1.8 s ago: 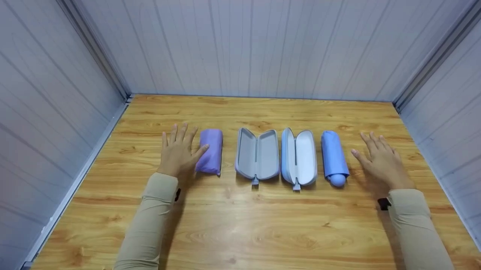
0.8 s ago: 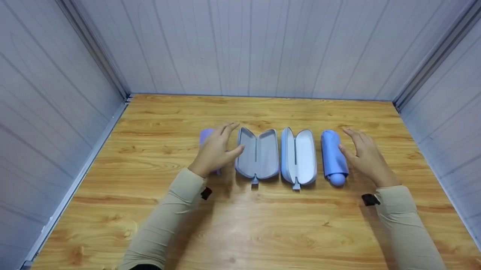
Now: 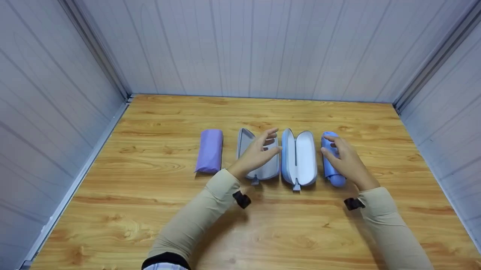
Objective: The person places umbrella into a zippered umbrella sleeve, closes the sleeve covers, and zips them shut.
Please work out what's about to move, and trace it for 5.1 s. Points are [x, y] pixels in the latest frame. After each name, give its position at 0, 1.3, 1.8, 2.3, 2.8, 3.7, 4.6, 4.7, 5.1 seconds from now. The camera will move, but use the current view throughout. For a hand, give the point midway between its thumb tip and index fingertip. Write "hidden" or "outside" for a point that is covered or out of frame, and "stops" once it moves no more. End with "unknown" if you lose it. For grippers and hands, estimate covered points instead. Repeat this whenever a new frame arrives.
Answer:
left hand: [278, 136] [293, 147] stops
right hand: [321, 141] [315, 150] [316, 151] [317, 151] [316, 151] [334, 143] [335, 142] [335, 142] [342, 137]

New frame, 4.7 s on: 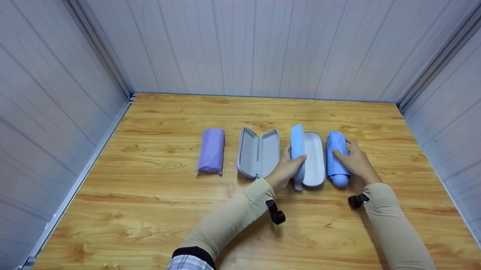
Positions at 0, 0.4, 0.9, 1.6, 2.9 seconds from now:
folded blue umbrella: [338, 158] [344, 153] [333, 149] [319, 153] [318, 158]
right hand: [338, 142] [345, 137] [334, 132] [318, 136] [320, 142]

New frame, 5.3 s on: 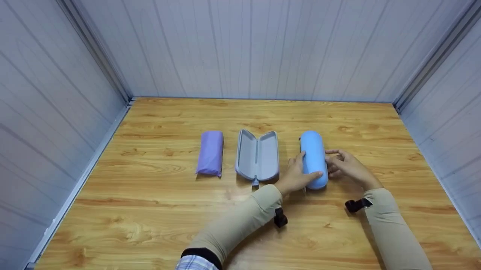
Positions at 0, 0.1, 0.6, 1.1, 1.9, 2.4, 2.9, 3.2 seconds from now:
left hand: [310, 159] [310, 159] [310, 159] [307, 157] [309, 158] [306, 161] [302, 144] [302, 134]

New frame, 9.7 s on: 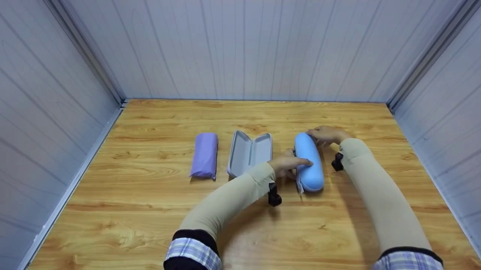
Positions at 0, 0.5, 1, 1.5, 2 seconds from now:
right hand: [306, 132] [301, 129] [297, 134] stops

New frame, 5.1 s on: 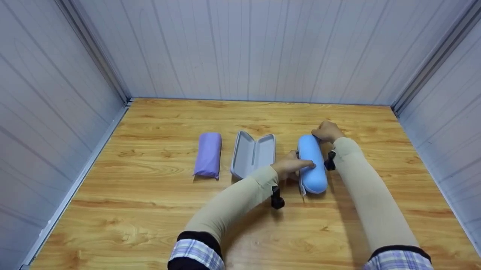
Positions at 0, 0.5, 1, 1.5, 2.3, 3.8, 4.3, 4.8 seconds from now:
right hand: [315, 132] [318, 136] [317, 140] [314, 142] [315, 142] [317, 149] [319, 151] [319, 153]

